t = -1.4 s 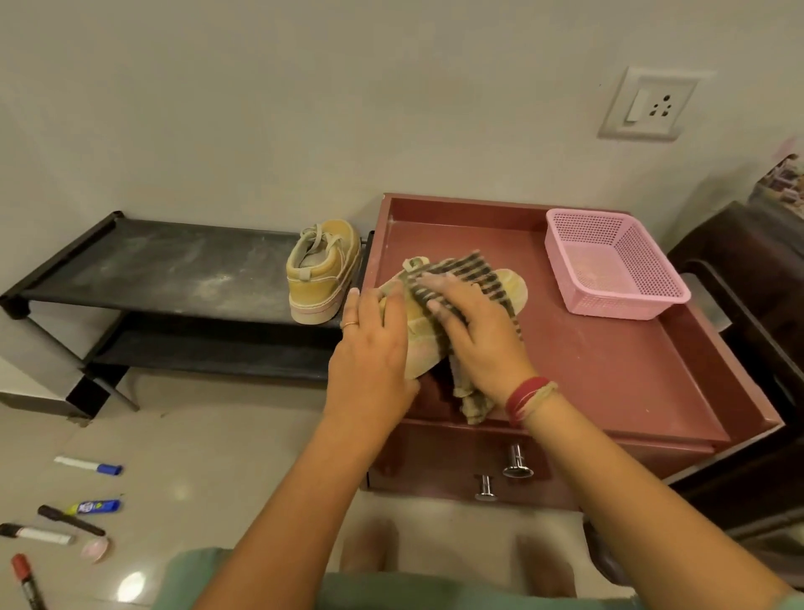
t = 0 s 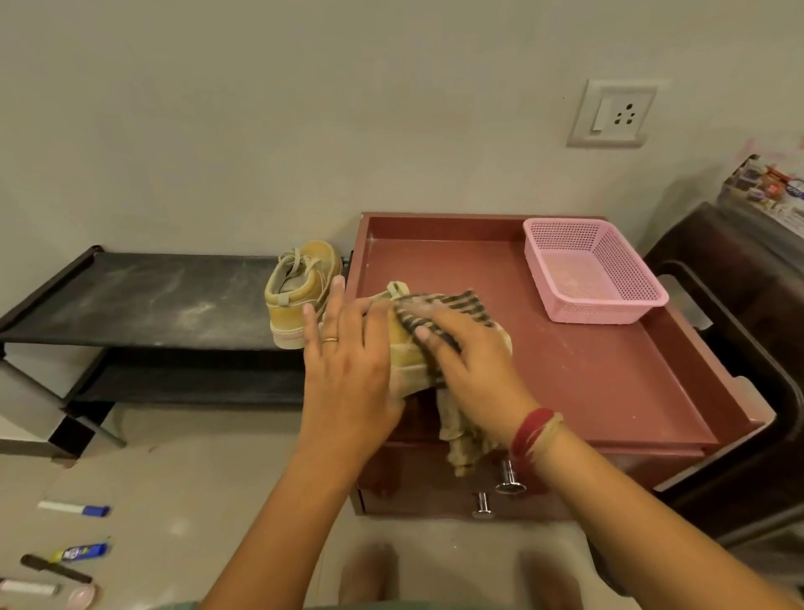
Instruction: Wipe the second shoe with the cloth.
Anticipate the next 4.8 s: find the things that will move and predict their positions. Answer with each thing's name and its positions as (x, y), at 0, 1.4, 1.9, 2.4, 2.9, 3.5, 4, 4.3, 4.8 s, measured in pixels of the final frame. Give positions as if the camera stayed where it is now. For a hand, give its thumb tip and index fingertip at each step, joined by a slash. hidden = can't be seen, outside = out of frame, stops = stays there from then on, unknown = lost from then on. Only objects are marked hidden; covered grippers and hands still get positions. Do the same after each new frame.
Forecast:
yellow sneaker: (408, 346) (391, 341) (400, 338) (399, 342) (403, 345) (410, 346) stops
striped cloth: (455, 358) (466, 360) (484, 367) (509, 384) (473, 358) (475, 377) (467, 376) (450, 381) (465, 366)
left hand: (385, 374)/(380, 307) (402, 379)/(367, 299) (405, 383)/(367, 297) (404, 382)/(368, 298) (408, 385)/(377, 301) (402, 387)/(393, 300) (396, 385)/(389, 303) (398, 387)/(391, 305) (440, 371)/(402, 317)
right hand: (416, 330)/(394, 307) (431, 364)/(408, 337) (463, 353)/(441, 329) (495, 331)/(478, 311) (435, 353)/(427, 308) (445, 332)/(443, 299) (440, 355)/(429, 313) (422, 372)/(405, 327) (443, 310)/(432, 295)

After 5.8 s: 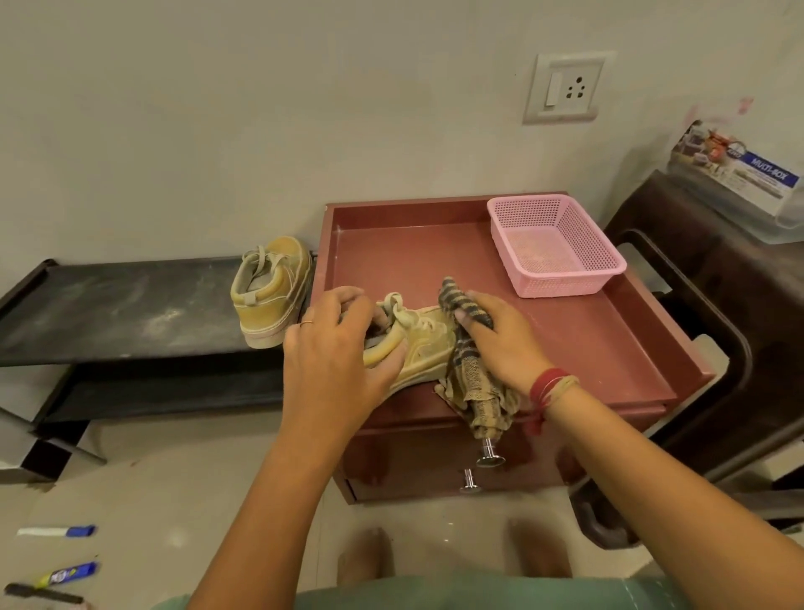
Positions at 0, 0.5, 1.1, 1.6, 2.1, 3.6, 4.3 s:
yellow sneaker: (394, 347) (391, 351) (393, 357) (395, 355) (391, 345) (404, 355) (408, 358)
striped cloth: (475, 361) (456, 370) (478, 372) (484, 365) (476, 356) (500, 367) (505, 369)
left hand: (405, 343)/(379, 330) (402, 338)/(381, 329) (383, 335)/(381, 349) (379, 336)/(390, 322) (379, 339)/(391, 327) (380, 341)/(398, 331) (376, 351)/(394, 341)
right hand: (458, 307)/(454, 290) (423, 339)/(405, 307) (472, 347)/(435, 312) (490, 344)/(447, 310) (495, 339)/(459, 302) (505, 361)/(456, 335) (515, 342)/(466, 316)

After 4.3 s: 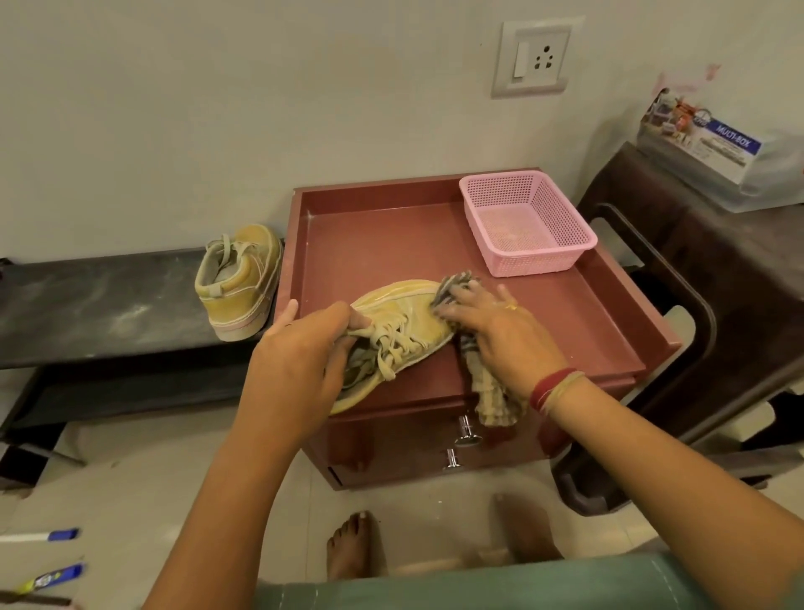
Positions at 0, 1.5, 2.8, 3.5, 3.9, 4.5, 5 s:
yellow sneaker: (374, 343) (374, 339) (375, 337) (370, 338) (367, 337) (362, 335) (349, 328)
striped cloth: (477, 350) (464, 348) (455, 345) (451, 325) (457, 338) (473, 323) (457, 319)
left hand: (341, 338)/(359, 327) (358, 334)/(368, 322) (357, 333)/(367, 321) (355, 334)/(366, 324) (356, 333)/(368, 321) (343, 310)/(334, 294) (339, 368)/(356, 287)
right hand: (486, 322)/(436, 299) (470, 316)/(437, 276) (428, 298)/(430, 266) (406, 321)/(398, 288) (428, 301)/(422, 269) (463, 267)/(448, 260) (451, 271)/(434, 278)

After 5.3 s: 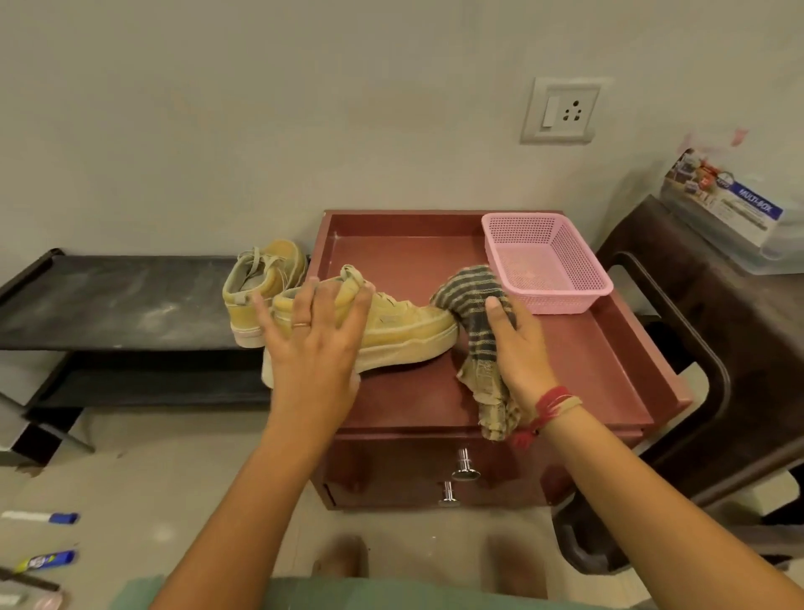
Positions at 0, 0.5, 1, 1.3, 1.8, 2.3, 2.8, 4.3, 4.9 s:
yellow sneaker: (362, 330) (361, 342) (359, 342) (359, 341) (367, 345) (360, 350) (356, 350) (358, 318) (357, 297)
striped cloth: (484, 342) (474, 378) (463, 382) (471, 382) (484, 384) (479, 379) (472, 391) (470, 320) (432, 302)
left hand: (331, 367)/(355, 291) (342, 394)/(356, 303) (338, 393)/(357, 305) (337, 394)/(356, 304) (384, 358)/(358, 293) (367, 388)/(349, 327) (373, 382)/(348, 325) (359, 335)/(333, 291) (387, 297)/(310, 255)
right hand: (488, 296)/(475, 291) (448, 331)/(445, 306) (437, 351)/(427, 316) (442, 350)/(434, 318) (461, 335)/(451, 320) (432, 367)/(428, 333) (431, 356)/(435, 324) (480, 279)/(467, 266) (445, 261)/(417, 251)

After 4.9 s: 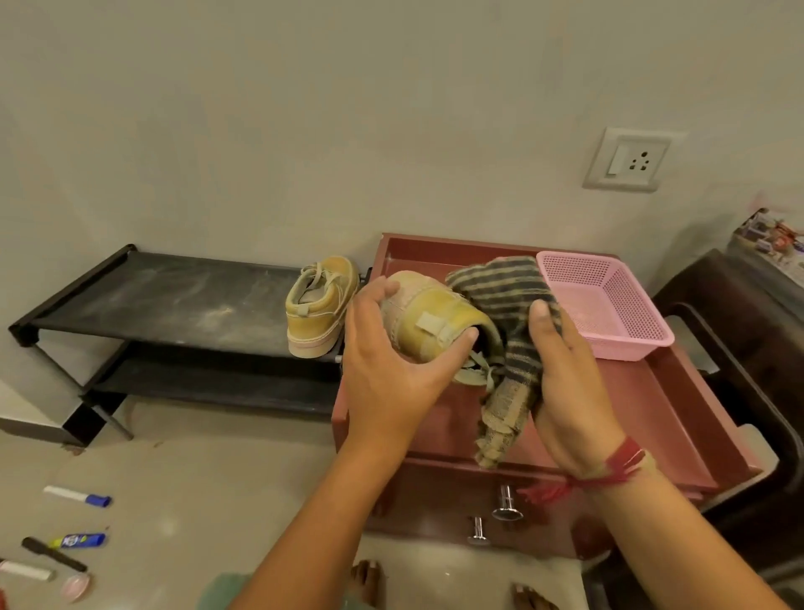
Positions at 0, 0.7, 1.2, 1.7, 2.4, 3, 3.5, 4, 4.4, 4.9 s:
yellow sneaker: (442, 325) (485, 319) (479, 319) (480, 322) (477, 326) (451, 338) (443, 343) (438, 347) (435, 353) (433, 360)
striped cloth: (513, 337) (535, 326) (508, 332) (516, 331) (536, 364) (499, 384) (486, 383) (465, 387) (466, 381) (455, 394)
left hand: (474, 329)/(399, 280) (530, 364)/(464, 271) (524, 359)/(461, 280) (527, 366)/(469, 280) (491, 369)/(458, 281) (468, 364)/(412, 301) (455, 374)/(400, 317) (445, 371)/(391, 316) (436, 387)/(388, 324) (421, 394)/(400, 325)
right hand: (532, 300)/(500, 286) (533, 327)/(511, 293) (488, 359)/(473, 336) (497, 357)/(484, 327) (538, 309)/(510, 305) (493, 335)/(472, 312) (470, 357)/(459, 323) (447, 378)/(430, 340) (447, 364)/(433, 330) (431, 393)/(420, 358)

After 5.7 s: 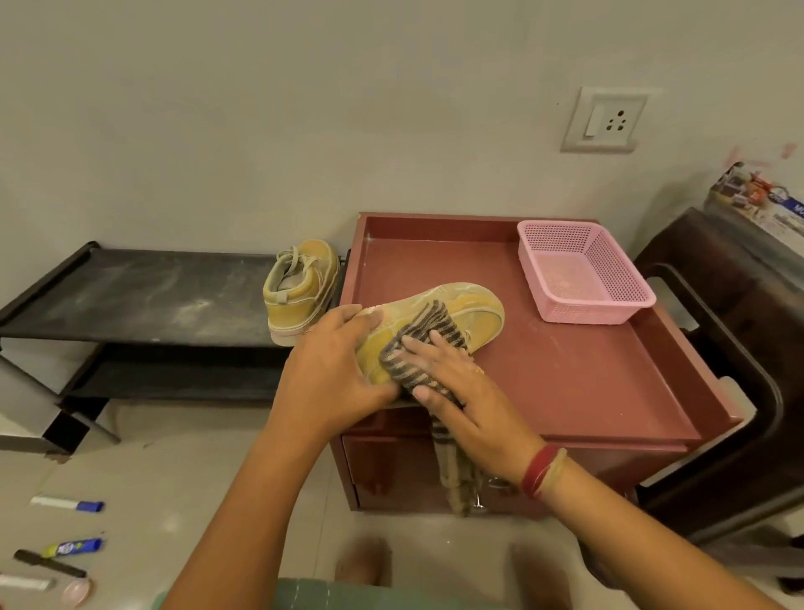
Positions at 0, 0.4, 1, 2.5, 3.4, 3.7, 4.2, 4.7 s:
yellow sneaker: (420, 337) (413, 340) (411, 342) (407, 348) (399, 354) (400, 356) (403, 355) (395, 352)
striped cloth: (435, 377) (463, 378) (465, 375) (458, 371) (454, 378) (455, 386) (445, 385) (494, 354)
left hand: (408, 376)/(377, 308) (416, 372)/(378, 304) (414, 374)/(374, 302) (423, 377)/(388, 315) (431, 400)/(398, 312) (434, 398)/(390, 314) (427, 383)/(393, 306) (433, 385)/(386, 290)
right hand: (415, 381)/(396, 341) (446, 344)/(442, 305) (436, 338)/(433, 304) (428, 352)/(419, 315) (432, 346)/(429, 308) (432, 353)/(426, 312) (421, 363)/(403, 329) (514, 298)/(495, 297)

